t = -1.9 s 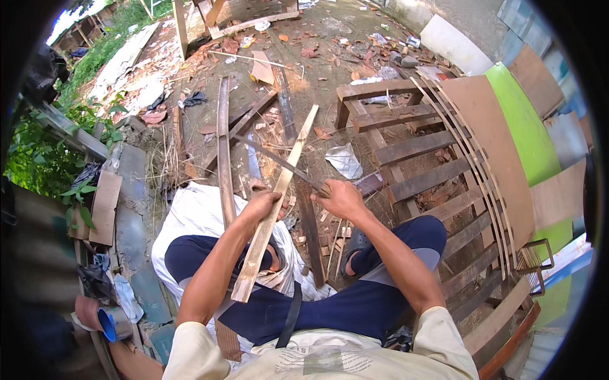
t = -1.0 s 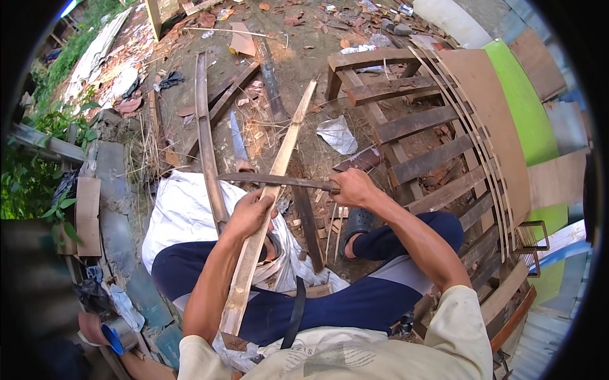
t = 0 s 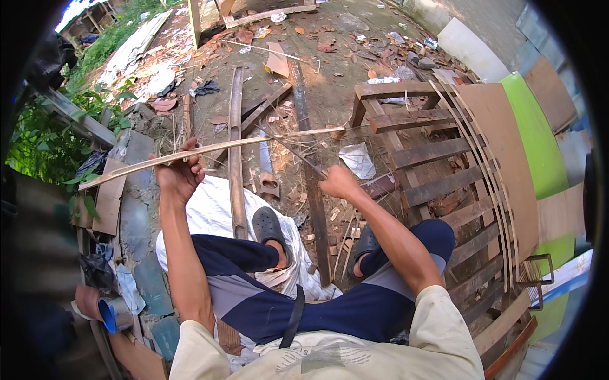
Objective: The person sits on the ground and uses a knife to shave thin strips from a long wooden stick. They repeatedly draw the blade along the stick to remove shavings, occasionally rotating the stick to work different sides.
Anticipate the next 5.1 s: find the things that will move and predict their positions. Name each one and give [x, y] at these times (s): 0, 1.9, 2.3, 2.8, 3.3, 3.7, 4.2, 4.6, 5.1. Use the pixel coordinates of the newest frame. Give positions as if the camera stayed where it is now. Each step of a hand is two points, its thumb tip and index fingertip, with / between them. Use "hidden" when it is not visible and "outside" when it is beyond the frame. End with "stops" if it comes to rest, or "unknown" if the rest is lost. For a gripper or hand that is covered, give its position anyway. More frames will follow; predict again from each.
long split bamboo stick: [209, 148] [184, 101] [162, 130] [160, 157] [210, 161] stops
long machete knife: [297, 155] [299, 152] [267, 156] [253, 166] [289, 171] [301, 172] [307, 176] [250, 182] [272, 181]
left hand: [148, 152]/[194, 141] [115, 96]/[153, 66] [171, 109]/[189, 131] [171, 136]/[182, 151] [161, 143]/[172, 157] [158, 149]/[172, 162] [155, 147]/[166, 160] [151, 149]/[160, 162] [151, 145]/[159, 159]
right hand: [326, 185]/[331, 183] [303, 196]/[314, 194] [287, 205]/[299, 204] [292, 216]/[297, 216] [299, 215]/[304, 214] [307, 216]/[311, 217] [315, 214]/[319, 215] [293, 218]/[297, 216] [307, 212]/[310, 210]

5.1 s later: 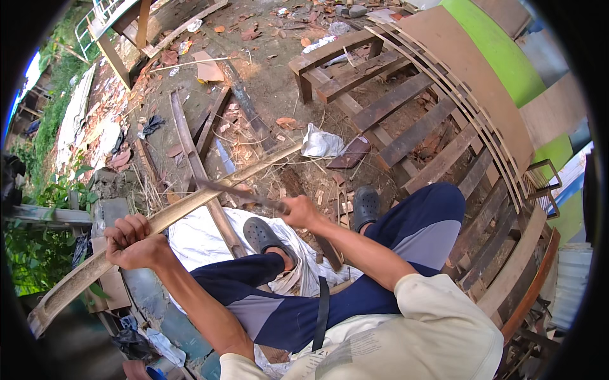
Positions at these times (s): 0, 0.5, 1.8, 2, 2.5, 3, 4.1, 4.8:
long split bamboo stick: [164, 218] [160, 217] [148, 232] [159, 224] [162, 219] [158, 210] [155, 211] [160, 205]
long machete knife: [243, 195] [237, 192] [290, 197] [265, 198] [274, 196] [283, 195] [286, 193] [270, 195]
left hand: [110, 232]/[123, 240] [108, 231]/[120, 239] [98, 245]/[112, 218] [112, 227]/[124, 224] [107, 222]/[115, 223] [105, 212]/[113, 215] [109, 211]/[115, 219] [107, 206]/[115, 214]
right hand: [289, 211]/[292, 207] [287, 205]/[289, 201] [309, 222]/[316, 223] [293, 227]/[299, 226] [303, 222]/[308, 222] [298, 217]/[303, 217] [297, 216]/[302, 218] [281, 216]/[287, 218]

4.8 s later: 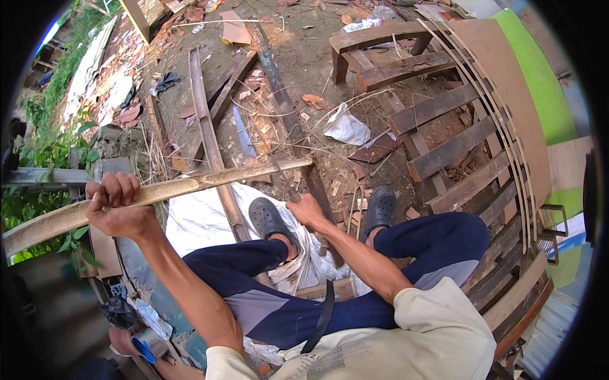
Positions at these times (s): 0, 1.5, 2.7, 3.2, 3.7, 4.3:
long split bamboo stick: [157, 192] [165, 172] [151, 177] [158, 171] [152, 182] [158, 190]
long machete knife: [284, 179] [333, 185] [325, 194] [273, 168] [292, 182] [320, 191]
left hand: [95, 192]/[104, 200] [103, 153]/[113, 167] [103, 148]/[111, 164] [104, 140]/[110, 154] [99, 165]/[106, 179] [100, 175]/[107, 186]
right hand: [292, 204]/[297, 205] [328, 206]/[334, 207] [334, 216]/[340, 219] [308, 205]/[313, 202] [297, 205]/[301, 206] [325, 213]/[327, 216]

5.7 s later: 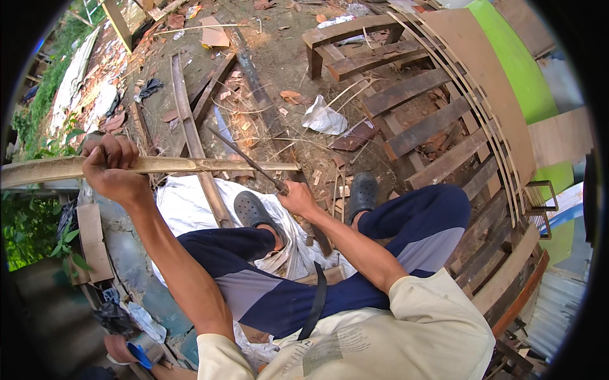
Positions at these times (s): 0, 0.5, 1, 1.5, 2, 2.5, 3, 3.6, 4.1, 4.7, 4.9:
long split bamboo stick: [152, 164] [155, 160] [148, 165] [150, 143] [143, 164] [149, 164] [142, 183] [146, 181] [157, 192] [152, 190] [144, 193]
long machete knife: [251, 162] [308, 187] [298, 179] [273, 168] [304, 194] [262, 174] [282, 180] [310, 189] [260, 183] [217, 185] [225, 198]
left hand: [95, 148]/[100, 159] [96, 140]/[104, 154] [91, 145]/[99, 159] [99, 119]/[104, 136] [92, 147]/[98, 160] [93, 144]/[99, 158] [88, 172]/[95, 183] [88, 182]/[94, 189] [85, 197]/[91, 201] [90, 191]/[95, 195] [88, 192]/[93, 196]
right hand: [284, 195]/[285, 191] [312, 209]/[313, 212] [307, 205]/[309, 209] [283, 193]/[288, 193] [307, 211]/[307, 214] [295, 204]/[299, 204] [290, 201]/[296, 203] [307, 216]/[311, 219] [285, 212]/[289, 211] [257, 224]/[263, 220] [265, 235]/[270, 230]

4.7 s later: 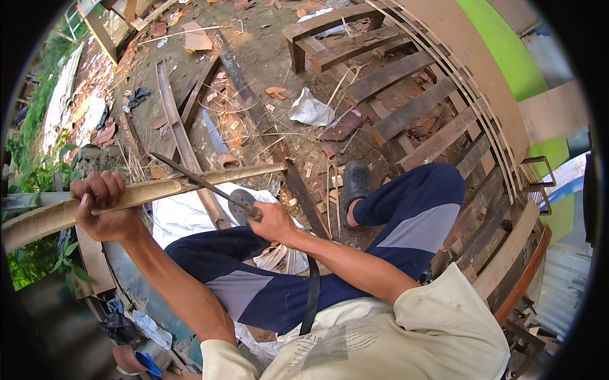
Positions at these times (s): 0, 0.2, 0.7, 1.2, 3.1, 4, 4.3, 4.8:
long split bamboo stick: [143, 193] [136, 197] [142, 203] [143, 197] [154, 187] [153, 166] [151, 162] [152, 151]
long machete knife: [207, 185] [217, 197] [264, 184] [220, 180] [232, 194] [233, 175] [247, 171] [230, 164]
left hand: [84, 198]/[89, 202] [82, 200]/[88, 204] [94, 207]/[98, 210] [96, 203]/[99, 206] [93, 185]/[96, 190] [91, 154]/[94, 163] [88, 148]/[91, 157] [90, 133]/[93, 144]
right hand: [250, 219]/[255, 216] [259, 230]/[264, 226] [282, 222]/[287, 222] [256, 226]/[264, 225] [266, 229]/[272, 226] [268, 209]/[275, 207] [276, 209]/[280, 208] [269, 204]/[274, 201]

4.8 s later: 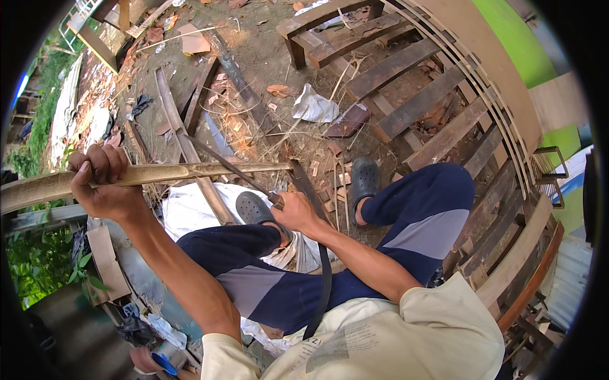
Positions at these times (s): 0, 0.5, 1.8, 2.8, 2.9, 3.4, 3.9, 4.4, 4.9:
long split bamboo stick: [146, 174] [143, 184] [154, 188] [133, 216] [133, 218] [131, 222] [128, 219] [126, 205] [135, 212]
long machete knife: [233, 169] [260, 174] [254, 173] [349, 158] [338, 149] [292, 155] [240, 87] [311, 139] [228, 196]
left hand: [83, 166]/[88, 175] [85, 183]/[90, 189] [83, 194]/[87, 197] [93, 216]/[99, 222] [91, 214]/[98, 221] [91, 219]/[100, 226] [88, 213]/[95, 216] [86, 210]/[87, 199] [87, 217]/[91, 209]
right hand: [275, 208]/[280, 204] [286, 206]/[293, 204] [283, 206]/[286, 201] [361, 163]/[363, 155] [342, 139]/[343, 129] [315, 152]/[315, 140] [257, 94]/[266, 89] [336, 153]/[349, 143] [267, 236]/[276, 221]

